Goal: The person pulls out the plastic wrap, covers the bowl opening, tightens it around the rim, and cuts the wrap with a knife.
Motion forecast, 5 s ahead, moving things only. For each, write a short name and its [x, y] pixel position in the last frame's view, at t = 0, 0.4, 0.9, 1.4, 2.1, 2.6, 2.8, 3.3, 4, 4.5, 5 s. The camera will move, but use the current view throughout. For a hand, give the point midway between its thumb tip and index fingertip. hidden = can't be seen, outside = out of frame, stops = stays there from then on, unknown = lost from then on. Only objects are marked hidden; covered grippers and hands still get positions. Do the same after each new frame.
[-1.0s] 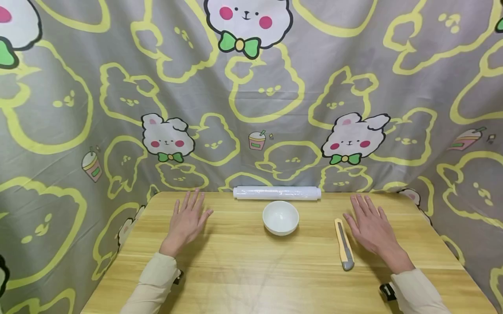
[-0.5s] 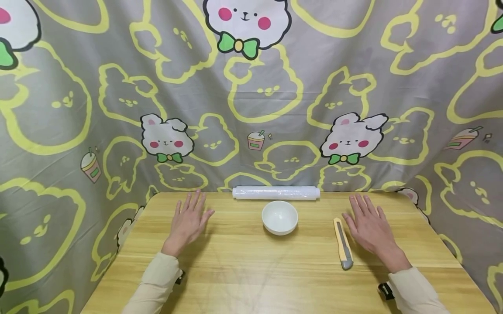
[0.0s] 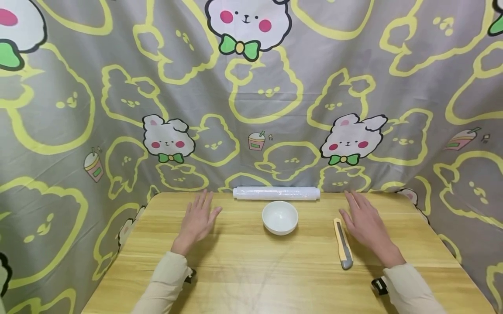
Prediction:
left hand: [215, 201] [237, 206] [264, 217] [268, 219] [266, 221] [266, 222] [266, 222] [260, 205] [267, 203] stops
right hand: [346, 202] [333, 199] [321, 196] [323, 194] [323, 196] [325, 199] [326, 201] [325, 201] [298, 203] stops

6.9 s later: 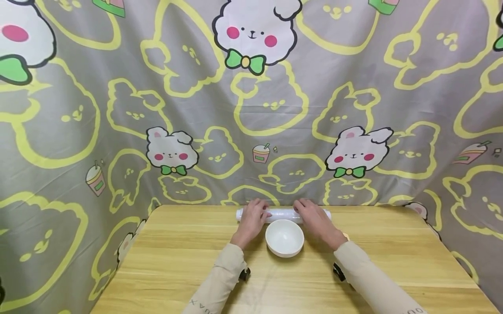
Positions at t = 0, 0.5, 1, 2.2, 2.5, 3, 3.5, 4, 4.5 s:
left hand: [269, 212] [264, 211] [259, 214] [254, 203] [253, 199] [252, 192] [250, 182] [250, 175] [249, 169]
right hand: [299, 213] [305, 217] [313, 212] [313, 203] [315, 198] [316, 189] [318, 179] [320, 172] [321, 164]

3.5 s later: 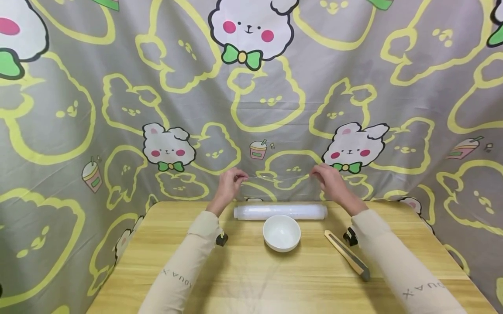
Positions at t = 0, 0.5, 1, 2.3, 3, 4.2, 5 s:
left hand: [248, 179] [247, 172] [246, 165] [243, 167] [246, 211] [248, 264] [253, 280]
right hand: [315, 175] [316, 168] [317, 161] [324, 169] [335, 212] [338, 264] [333, 281]

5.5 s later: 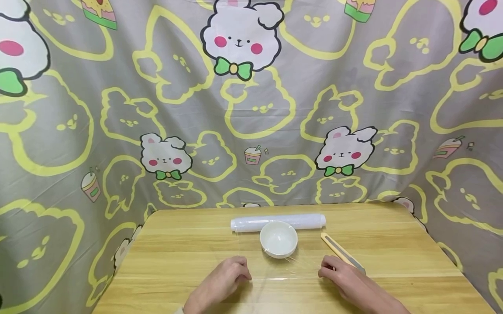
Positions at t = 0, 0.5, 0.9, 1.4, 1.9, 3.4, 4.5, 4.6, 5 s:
yellow and gray utility knife: [343, 254] [343, 254] [343, 254] [343, 254] [343, 254] [343, 254] [355, 245] [357, 247] [361, 251]
left hand: [250, 282] [250, 273] [249, 263] [255, 256] [260, 249] [269, 249] [275, 249] [274, 249] [266, 246]
right hand: [325, 278] [317, 273] [315, 259] [307, 252] [300, 245] [309, 240] [323, 222] [320, 224] [322, 227]

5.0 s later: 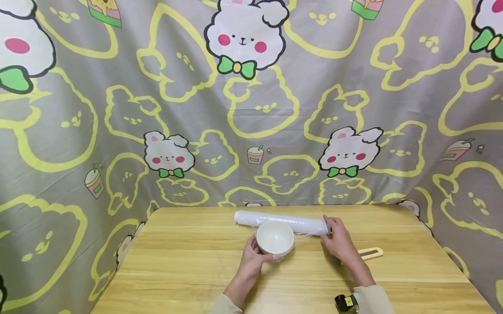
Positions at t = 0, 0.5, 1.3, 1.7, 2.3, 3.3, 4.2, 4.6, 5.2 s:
white bowl: [275, 238] [268, 237] [258, 241] [257, 241] [261, 240] [265, 241] stops
roll of plastic wrap: [282, 222] [285, 226] [282, 240] [281, 245] [286, 248] [291, 250] [297, 248] stops
left hand: [267, 247] [257, 243] [247, 243] [249, 245] [252, 243] [260, 244] stops
right hand: [324, 228] [322, 245] [309, 263] [301, 267] [295, 245] [292, 247] [298, 240] [298, 239] [302, 235]

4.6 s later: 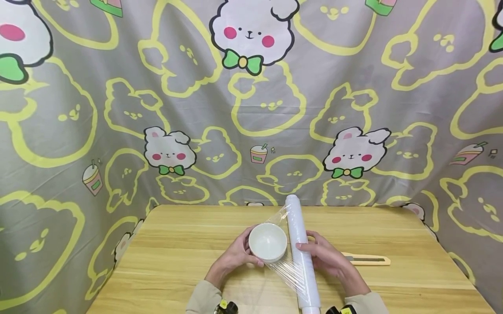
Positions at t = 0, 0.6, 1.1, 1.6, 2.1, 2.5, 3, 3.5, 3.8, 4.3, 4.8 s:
yellow and gray utility knife: [362, 260] [362, 260] [362, 260] [362, 260] [362, 260] [362, 260] [362, 260] [362, 260] [356, 257] [356, 239] [351, 230]
right hand: [301, 241] [305, 237] [309, 239] [310, 243] [309, 243] [309, 244] [312, 238] [352, 253] [358, 261] [357, 241] [357, 235]

